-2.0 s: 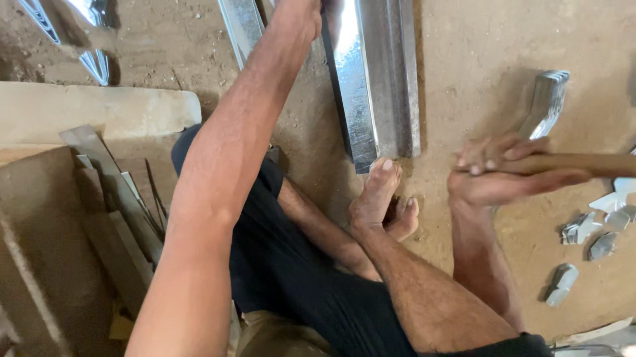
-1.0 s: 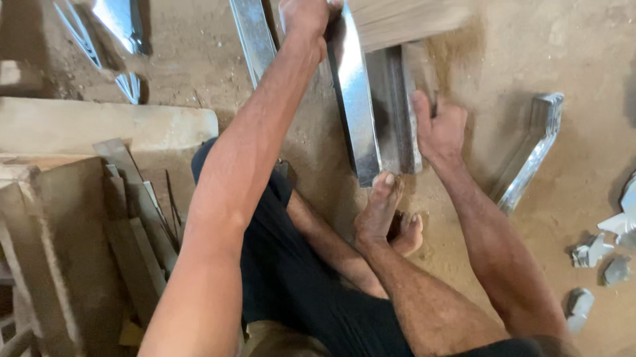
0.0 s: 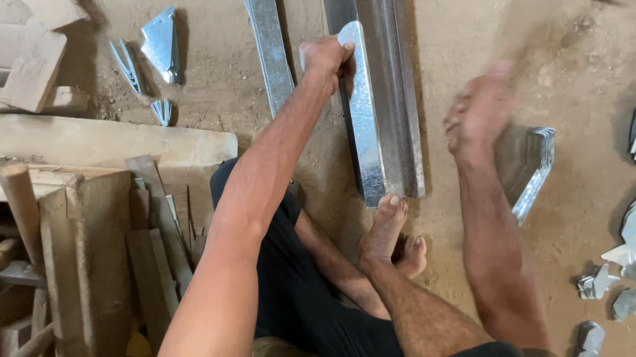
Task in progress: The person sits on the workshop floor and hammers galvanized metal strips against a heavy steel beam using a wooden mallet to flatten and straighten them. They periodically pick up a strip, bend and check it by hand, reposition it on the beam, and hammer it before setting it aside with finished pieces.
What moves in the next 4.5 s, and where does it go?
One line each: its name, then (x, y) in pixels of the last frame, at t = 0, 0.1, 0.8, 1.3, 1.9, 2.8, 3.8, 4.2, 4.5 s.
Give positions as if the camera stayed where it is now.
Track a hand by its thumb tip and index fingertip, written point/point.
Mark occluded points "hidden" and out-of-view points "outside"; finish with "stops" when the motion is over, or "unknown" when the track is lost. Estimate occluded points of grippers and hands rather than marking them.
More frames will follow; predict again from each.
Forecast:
wooden mallet: (542, 35) (576, 64) (596, 213) (559, 206) (611, 201) hidden (480, 156) (470, 157) (455, 178)
galvanized metal strip with rounded end: (363, 114) (363, 114) (350, 79) (354, 91) (354, 79) (507, 74) (392, 60) (342, 69) (351, 72)
left hand: (355, 41)/(354, 49) (357, 39)/(355, 52) (357, 125)/(352, 106) (360, 124)/(356, 107) (360, 120)/(356, 108) (505, 240)/(512, 213) (362, 140)/(364, 122) (352, 140)/(347, 116) (361, 141)/(355, 122)
right hand: (492, 88)/(462, 107) (458, 89)/(443, 110) (583, 219)/(530, 200) (480, 218)/(461, 214) (507, 220)/(479, 230) (401, 152)/(424, 128) (419, 151)/(451, 128) (456, 205)/(459, 199) (447, 227)/(451, 224)

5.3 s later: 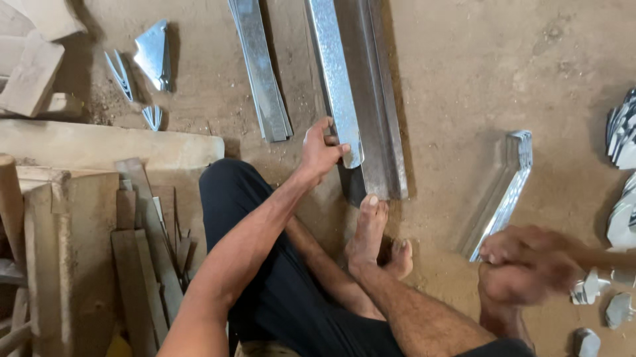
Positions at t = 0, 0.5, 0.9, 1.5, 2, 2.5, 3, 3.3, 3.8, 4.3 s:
wooden mallet: (611, 260) (473, 161) (456, 154) (385, 62) (602, 102) (383, 42) (609, 26) (508, 53) (605, 251) (502, 141)
galvanized metal strip with rounded end: (336, 79) (346, 115) (349, 121) (347, 127) (348, 128) (347, 128) (347, 128) (347, 126) stops
left hand: (347, 148)/(343, 129) (354, 186)/(344, 163) (351, 114)/(331, 98) (335, 42)/(329, 48) (335, 42)/(331, 46) (335, 42)/(331, 49) stops
right hand: (526, 248)/(507, 237) (412, 166)/(408, 165) (429, 170)/(430, 175) (403, 97)/(392, 121) (473, 84)/(441, 92) (402, 91)/(410, 115) (494, 118)/(455, 121) (471, 140)/(449, 151) (514, 206)/(484, 202) (463, 200)/(452, 201)

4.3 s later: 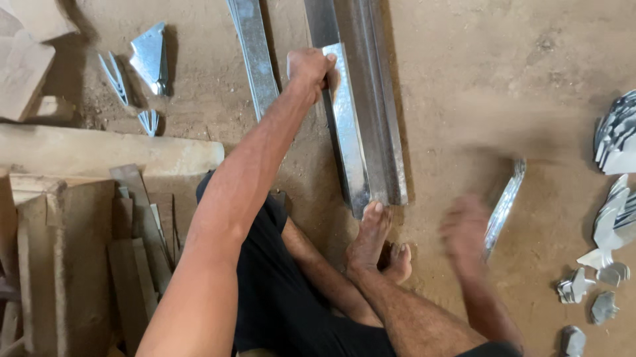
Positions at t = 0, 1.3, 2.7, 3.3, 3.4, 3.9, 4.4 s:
wooden mallet: (497, 149) (467, 139) (411, 76) (393, 50) (475, 17) (441, 107) (569, 218)
galvanized metal strip with rounded end: (348, 129) (346, 129) (344, 128) (345, 129) (346, 129) (342, 125) (336, 93)
left hand: (334, 53)/(329, 59) (335, 57)/(330, 64) (334, 52)/(333, 58) (337, 48)/(335, 58) (336, 49)/(334, 53) (353, 147)/(349, 138) (343, 134)/(339, 120)
right hand: (459, 206)/(448, 207) (442, 189)/(430, 202) (406, 128)/(407, 134) (398, 98)/(405, 115) (429, 95)/(412, 118) (431, 147)/(418, 169) (476, 190)/(457, 180)

